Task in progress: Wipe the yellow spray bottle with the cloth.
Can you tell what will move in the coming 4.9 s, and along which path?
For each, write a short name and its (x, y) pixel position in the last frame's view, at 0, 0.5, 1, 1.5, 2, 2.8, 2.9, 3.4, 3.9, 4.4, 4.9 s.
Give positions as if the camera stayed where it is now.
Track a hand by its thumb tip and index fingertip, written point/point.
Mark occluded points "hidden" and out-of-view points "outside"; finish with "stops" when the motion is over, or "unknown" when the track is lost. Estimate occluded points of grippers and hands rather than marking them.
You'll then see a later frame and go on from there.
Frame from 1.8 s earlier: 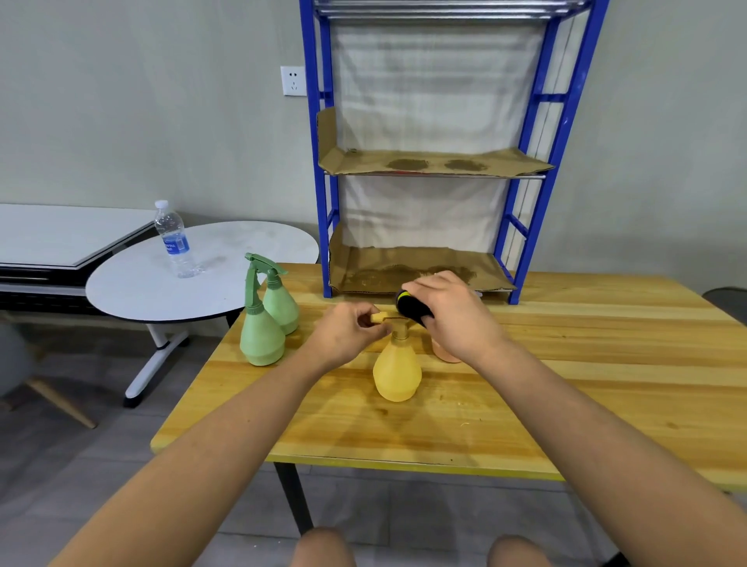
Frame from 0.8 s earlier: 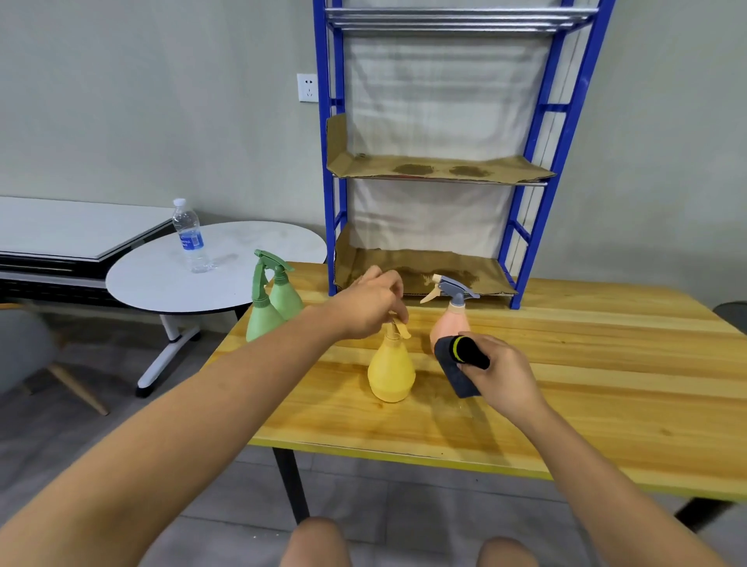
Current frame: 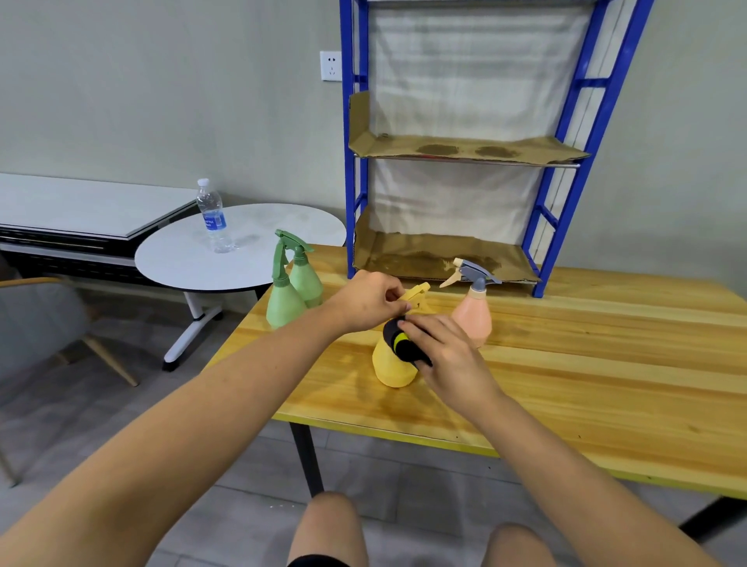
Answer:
yellow spray bottle: (390, 361) (383, 367) (393, 337) (392, 343) (383, 351) (390, 341) (382, 350) (389, 341) (392, 343) (391, 344) (382, 354)
dark cloth with yellow stripe: (405, 340) (392, 348) (394, 373) (395, 381) (400, 352) (402, 373) (406, 342) (408, 367) (409, 384) (417, 372) (403, 353)
right hand: (419, 370)/(403, 328) (410, 369)/(389, 333) (410, 385)/(384, 370) (410, 390)/(384, 378) (422, 363)/(397, 339) (426, 374)/(398, 356) (432, 360)/(407, 328) (431, 384)/(406, 365) (432, 394)/(403, 378) (439, 386)/(419, 353) (421, 380)/(406, 339)

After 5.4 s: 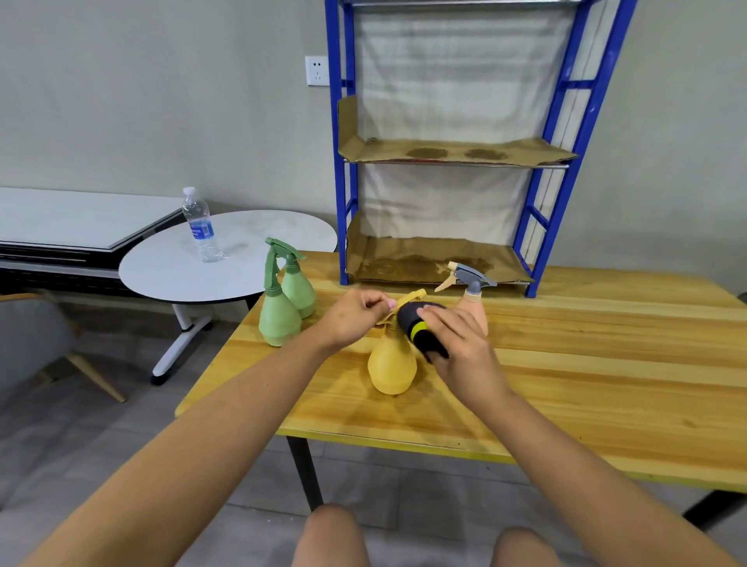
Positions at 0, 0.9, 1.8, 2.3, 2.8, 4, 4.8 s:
yellow spray bottle: (392, 357) (394, 355) (397, 335) (396, 332) stops
dark cloth with yellow stripe: (421, 327) (447, 359) (424, 388) (447, 375) (438, 376) (422, 380) (421, 369)
left hand: (395, 301)/(396, 318) (377, 297)/(394, 305) (408, 317)/(397, 309) (397, 305)/(389, 298) (414, 321)/(401, 317) (419, 330)/(408, 327) (400, 327)/(402, 325)
right hand: (430, 356)/(421, 314) (459, 379)/(450, 338) (434, 399)/(437, 359) (447, 385)/(452, 350) (436, 393)/(438, 352) (440, 404)/(417, 364) (444, 396)/(422, 352)

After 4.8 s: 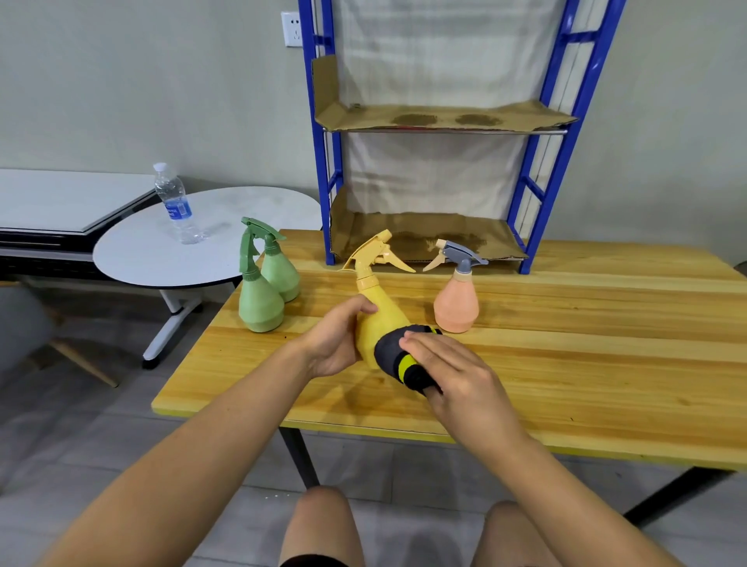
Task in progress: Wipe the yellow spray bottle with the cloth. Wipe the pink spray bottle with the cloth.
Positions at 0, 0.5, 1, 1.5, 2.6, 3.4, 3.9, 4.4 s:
yellow spray bottle: (378, 313) (374, 314) (376, 312) (380, 310) (370, 308) (365, 301) (338, 293) (337, 268)
dark cloth with yellow stripe: (406, 357) (405, 359) (394, 367) (401, 352) (385, 347) (404, 346) (403, 328) (406, 325)
left hand: (383, 312)/(387, 309) (391, 305)/(383, 303) (394, 314)/(393, 324) (383, 282)/(389, 304) (371, 283)/(371, 305) (369, 282)/(359, 285) (357, 287)/(326, 281) (353, 277)/(323, 256)
right hand: (431, 383)/(407, 339) (431, 388)/(407, 342) (416, 391)/(394, 355) (422, 362)/(400, 341) (411, 362)/(381, 343) (427, 361)/(405, 333) (428, 352)/(405, 312) (428, 349)/(408, 309)

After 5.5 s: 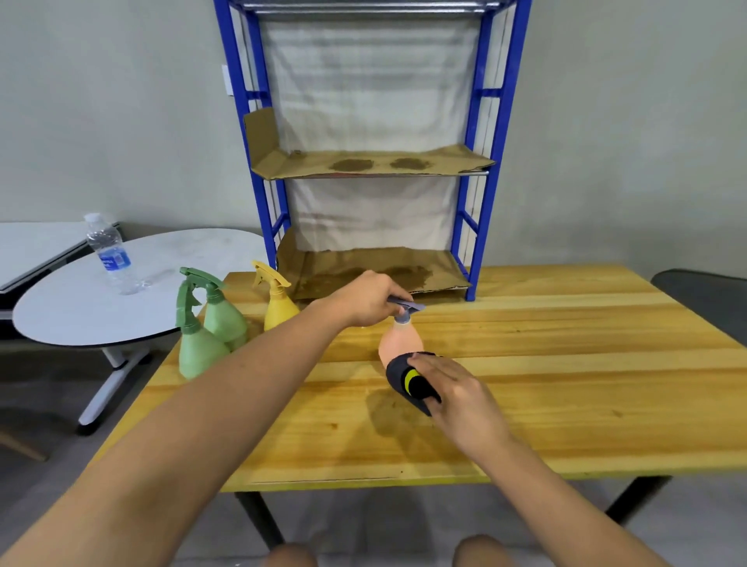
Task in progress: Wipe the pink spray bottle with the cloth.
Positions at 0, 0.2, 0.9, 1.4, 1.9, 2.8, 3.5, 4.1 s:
pink spray bottle: (399, 344) (381, 366) (376, 389) (386, 356) (385, 358) (385, 367) (377, 378) (381, 357)
dark cloth with yellow stripe: (412, 380) (395, 374) (372, 364) (369, 379) (382, 388) (398, 409) (392, 376) (377, 384)
left hand: (402, 309)/(410, 302) (394, 315)/(402, 310) (386, 317)/(393, 319) (385, 318)/(393, 320) (387, 319)/(397, 316) (387, 319)/(399, 315) (385, 324)/(400, 323) (384, 322)/(392, 329)
right hand: (432, 404)/(411, 361) (414, 411)/(393, 365) (386, 390)/(372, 354) (383, 404)/(369, 368) (403, 432)/(377, 386) (414, 417)/(388, 407) (421, 392)/(389, 366) (393, 406)/(372, 385)

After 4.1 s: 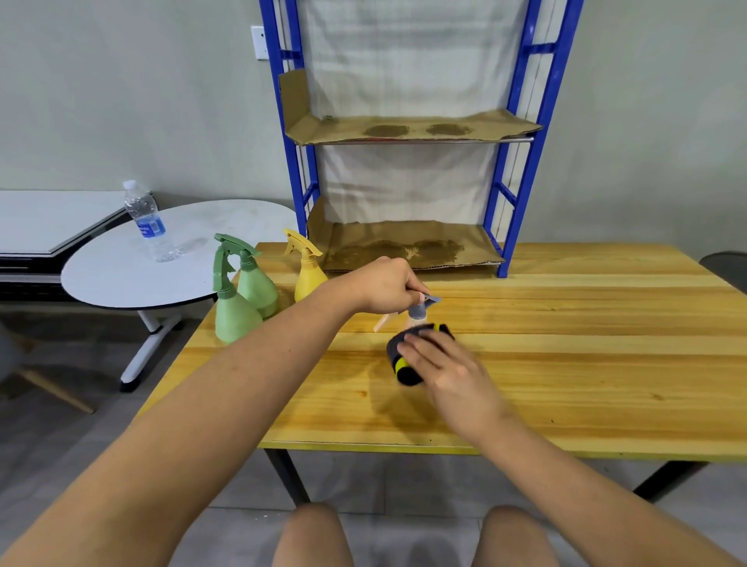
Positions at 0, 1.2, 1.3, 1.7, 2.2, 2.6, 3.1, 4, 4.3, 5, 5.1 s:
pink spray bottle: (413, 329) (405, 347) (403, 359) (405, 364) (407, 366) (408, 367) (410, 357) (416, 346) (414, 346) (407, 357) (405, 357)
dark cloth with yellow stripe: (410, 354) (399, 345) (406, 329) (409, 320) (408, 327) (399, 331) (421, 331) (423, 285) (459, 299) (458, 361) (442, 367)
left hand: (419, 293)/(427, 300) (405, 288)/(405, 308) (404, 288)/(398, 312) (403, 288)/(399, 313) (407, 289)/(402, 311) (407, 289)/(404, 311) (409, 284)/(412, 302) (398, 312)/(393, 311) (412, 306)/(415, 277) (417, 310)/(421, 307) (419, 308)/(424, 292)
right hand: (426, 376)/(404, 355) (413, 363)/(407, 323) (416, 352)/(411, 316) (414, 337)/(401, 315) (410, 355)/(396, 324) (407, 359)/(386, 332) (439, 352)/(415, 324) (442, 306)/(423, 269) (478, 316)/(461, 278) (480, 392)/(453, 349) (469, 403)/(439, 361)

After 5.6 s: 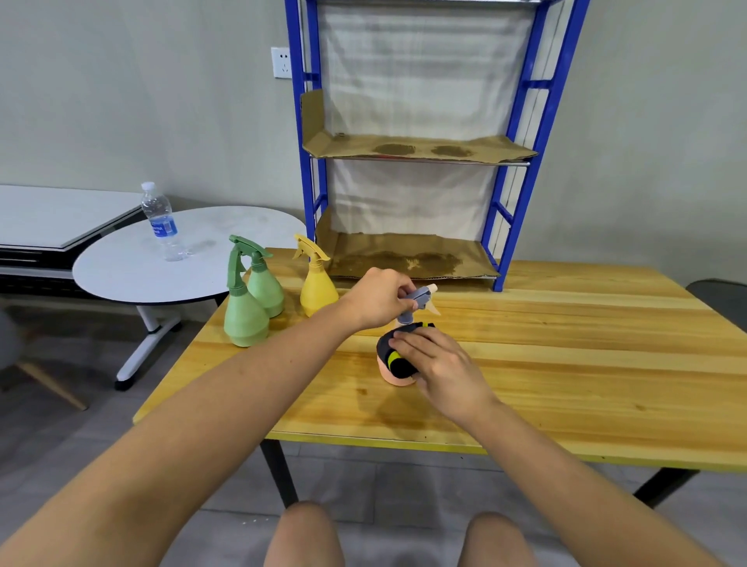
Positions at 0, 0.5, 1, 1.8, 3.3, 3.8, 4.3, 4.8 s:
pink spray bottle: (394, 358) (392, 361) (393, 361) (393, 342) (397, 347) stops
dark cloth with yellow stripe: (399, 351) (390, 338) (392, 340) (410, 353) (417, 323) (425, 313) (407, 322) (454, 336)
right hand: (417, 382)/(395, 345) (403, 361)/(389, 328) (410, 370)/(391, 339) (441, 372)/(408, 346) (432, 347)/(419, 311) (439, 338)/(426, 306) (420, 346)/(405, 313) (470, 366)/(459, 322)

